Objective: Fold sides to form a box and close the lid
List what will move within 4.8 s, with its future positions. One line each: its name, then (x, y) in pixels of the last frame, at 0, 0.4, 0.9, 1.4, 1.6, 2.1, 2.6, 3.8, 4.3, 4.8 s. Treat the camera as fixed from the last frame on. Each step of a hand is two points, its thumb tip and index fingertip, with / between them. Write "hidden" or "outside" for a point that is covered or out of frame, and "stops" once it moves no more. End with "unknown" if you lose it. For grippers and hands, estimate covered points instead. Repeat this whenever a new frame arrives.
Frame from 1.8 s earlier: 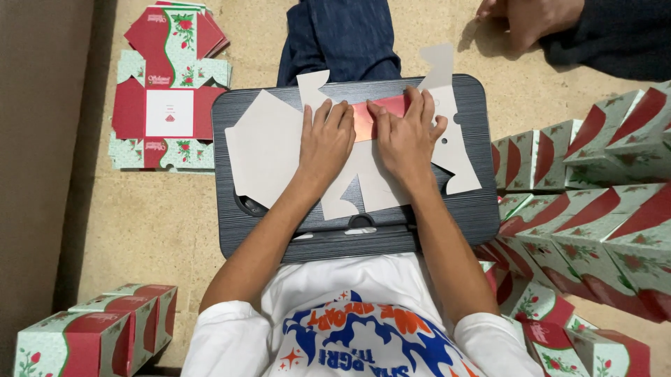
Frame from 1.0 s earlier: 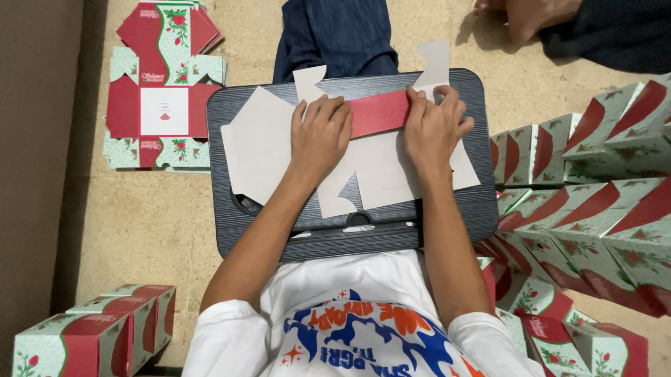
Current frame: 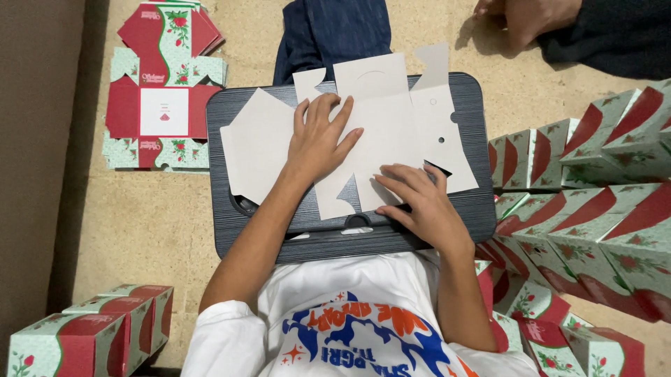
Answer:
red and green floral cardboard gift box: (354, 141) (354, 141) (353, 139) (354, 139) (353, 139) (352, 138) (353, 140) (359, 152) stops
left hand: (361, 129)/(351, 103) (359, 130)/(349, 103) (366, 147)/(360, 109) (365, 148)/(363, 126) (366, 147)/(363, 125) (365, 147)/(364, 125) (368, 150)/(364, 126) (329, 126)/(318, 83) (324, 111)/(332, 114) (334, 130)/(333, 120)
right hand: (378, 214)/(373, 181) (388, 187)/(388, 176) (367, 172)/(368, 156) (364, 182)/(359, 173) (379, 175)/(375, 172) (420, 160)/(415, 168) (430, 159)/(432, 148) (358, 118)/(358, 91) (360, 114)/(349, 112) (341, 130)/(335, 121)

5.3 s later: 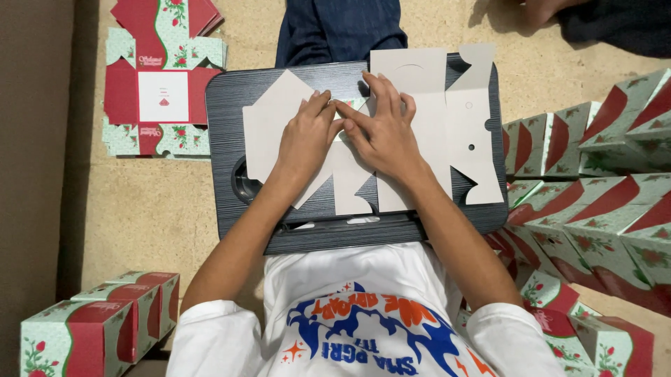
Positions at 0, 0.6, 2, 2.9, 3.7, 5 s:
red and green floral cardboard gift box: (370, 138) (370, 138) (387, 110) (389, 96) stops
left hand: (344, 119)/(335, 104) (347, 123)/(329, 114) (354, 131)/(354, 92) (373, 146)/(374, 120) (373, 150)/(385, 136) (373, 151)/(384, 138)
right hand: (343, 121)/(336, 105) (378, 100)/(359, 98) (388, 147)/(390, 133) (385, 173)/(379, 155) (388, 160)/(382, 155) (413, 132)/(405, 129)

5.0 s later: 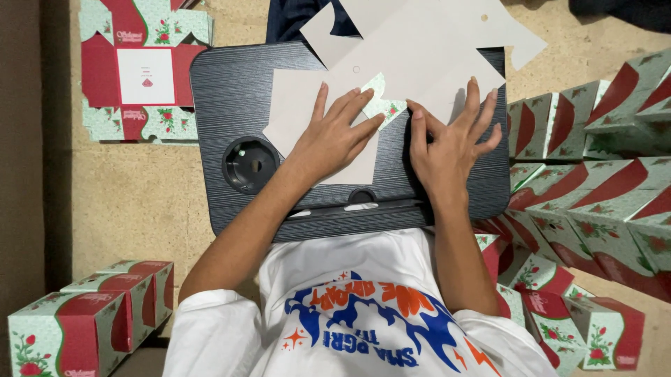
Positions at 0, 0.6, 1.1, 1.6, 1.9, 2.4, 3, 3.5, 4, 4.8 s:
red and green floral cardboard gift box: (390, 75) (391, 77) (412, 86) (420, 79) (419, 81) (424, 82) (415, 87) (417, 90) (422, 84) (424, 80)
left hand: (374, 133)/(385, 118) (309, 114)/(272, 61) (326, 102)/(331, 92) (342, 113)/(336, 96) (336, 116)/(319, 102) (353, 116)/(323, 86) (317, 72)/(308, 59) (342, 111)/(336, 89) (345, 118)/(345, 98) (344, 140)/(345, 94)
right hand: (416, 112)/(407, 108) (426, 132)/(450, 89) (394, 146)/(388, 131) (342, 97)/(329, 69) (336, 98)/(318, 90) (379, 83)/(355, 64) (358, 181)/(347, 132) (362, 192)/(352, 163) (361, 141)/(371, 130) (334, 180)/(330, 160)

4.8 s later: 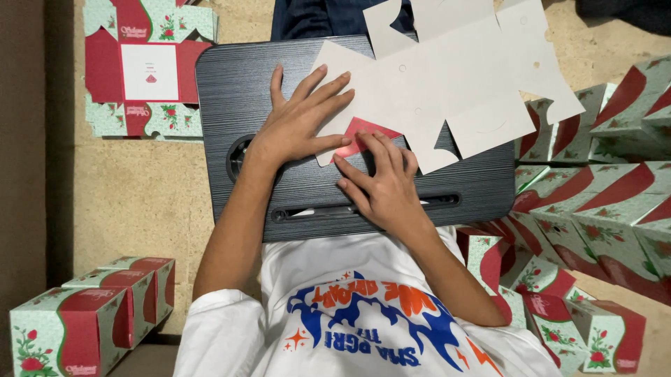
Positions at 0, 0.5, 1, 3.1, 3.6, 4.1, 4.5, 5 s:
red and green floral cardboard gift box: (432, 82) (431, 82) (431, 82) (366, 97) (367, 118) (364, 103) (390, 76) (350, 15)
right hand: (339, 180)/(336, 160) (338, 182)/(328, 164) (364, 159)/(364, 160) (344, 203)/(337, 163) (386, 201)/(384, 154) (429, 152)/(415, 113) (473, 91)/(458, 56) (383, 112)/(376, 110)

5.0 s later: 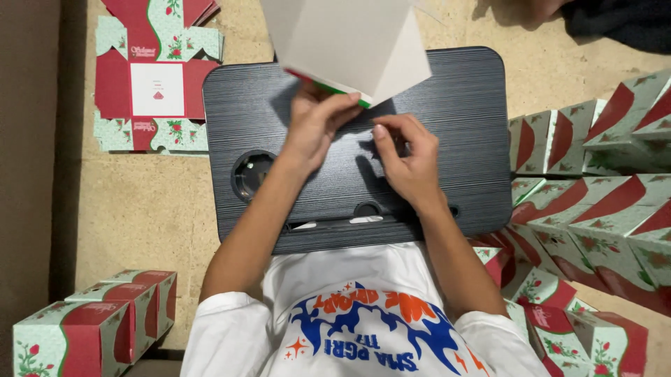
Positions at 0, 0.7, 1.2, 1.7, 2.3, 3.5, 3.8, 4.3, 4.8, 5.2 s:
red and green floral cardboard gift box: (351, 37) (367, 56) (393, 92) (362, 102) (336, 153) (328, 131) (333, 131) (326, 131) stops
left hand: (355, 94)/(340, 73) (378, 117)/(389, 123) (326, 164)/(391, 179) (300, 193)/(304, 167) (206, 126)/(165, 104) (361, 137)/(370, 138) (361, 143)/(370, 143) (368, 154)/(377, 152) (368, 162)/(377, 161) (373, 169)/(383, 167)
right hand: (383, 126)/(377, 125) (408, 119)/(397, 134) (416, 181)/(401, 190) (412, 189)/(411, 179) (458, 183)/(448, 169) (422, 140)/(436, 129) (421, 149)/(434, 141) (407, 162)/(411, 150) (405, 165)/(398, 156) (397, 171)/(387, 161)

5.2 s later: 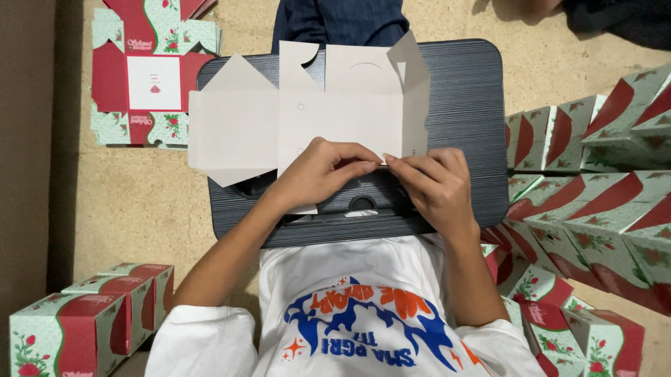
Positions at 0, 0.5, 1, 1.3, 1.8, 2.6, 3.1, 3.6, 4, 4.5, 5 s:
red and green floral cardboard gift box: (323, 123) (332, 113) (321, 131) (356, 162) (355, 148) (362, 164) (373, 164) (361, 164) (288, 141) (338, 94) (402, 118)
left hand: (373, 166)/(382, 164) (374, 146)/(383, 151) (362, 142)/(361, 145) (373, 180)/(355, 146) (351, 201)/(324, 148) (392, 203)/(375, 165) (400, 215)/(368, 159) (407, 215)/(381, 157) (371, 194)/(348, 156) (359, 148)/(361, 142) (370, 167)/(383, 151)
right hand: (397, 168)/(387, 159) (367, 213)/(368, 200) (361, 224)/(366, 198) (402, 223)/(393, 208) (474, 222)/(454, 218) (410, 209)/(412, 235) (417, 218)/(415, 193) (399, 213)/(411, 185) (339, 235)/(340, 220) (330, 236)/(331, 224) (337, 235)/(332, 222)

